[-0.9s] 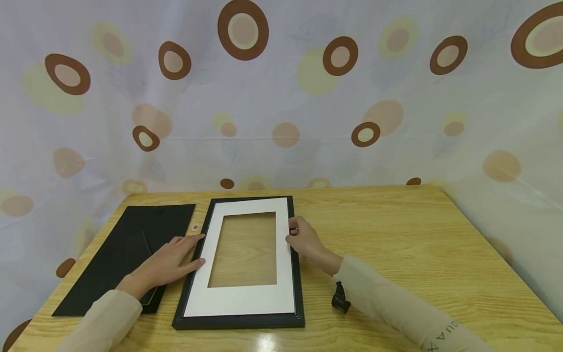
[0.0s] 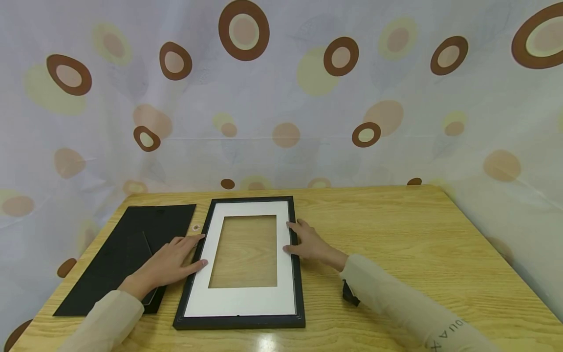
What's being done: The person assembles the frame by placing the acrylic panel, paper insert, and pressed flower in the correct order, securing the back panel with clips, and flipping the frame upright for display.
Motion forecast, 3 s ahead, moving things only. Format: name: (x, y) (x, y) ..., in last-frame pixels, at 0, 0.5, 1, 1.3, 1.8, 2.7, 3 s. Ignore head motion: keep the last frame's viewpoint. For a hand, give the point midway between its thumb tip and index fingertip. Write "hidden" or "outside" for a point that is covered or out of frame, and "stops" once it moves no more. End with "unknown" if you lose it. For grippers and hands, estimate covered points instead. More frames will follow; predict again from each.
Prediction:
left hand: (216, 245) (215, 244) (203, 234) (199, 236) (204, 235) stops

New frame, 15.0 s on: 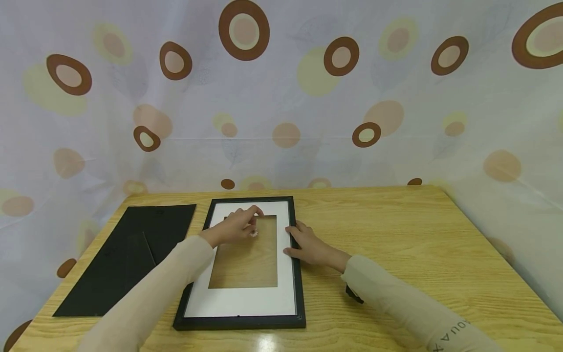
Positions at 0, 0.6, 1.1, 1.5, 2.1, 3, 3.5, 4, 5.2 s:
left hand: (268, 220) (269, 218) (257, 215) (231, 216) (193, 218) (146, 236) (139, 239) (139, 240) (134, 238)

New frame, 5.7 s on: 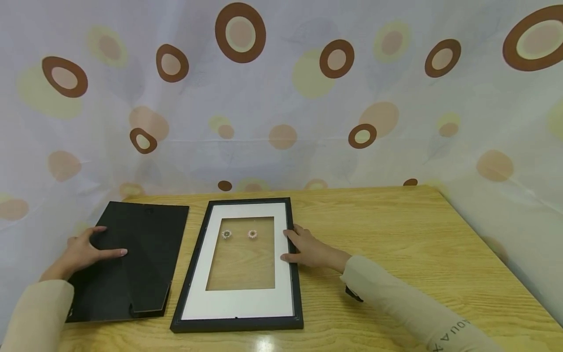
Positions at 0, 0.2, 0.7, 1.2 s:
black back panel with stand: (132, 257) (131, 256) (129, 251) (124, 240)
left hand: (127, 236) (125, 235) (120, 226) (113, 217)

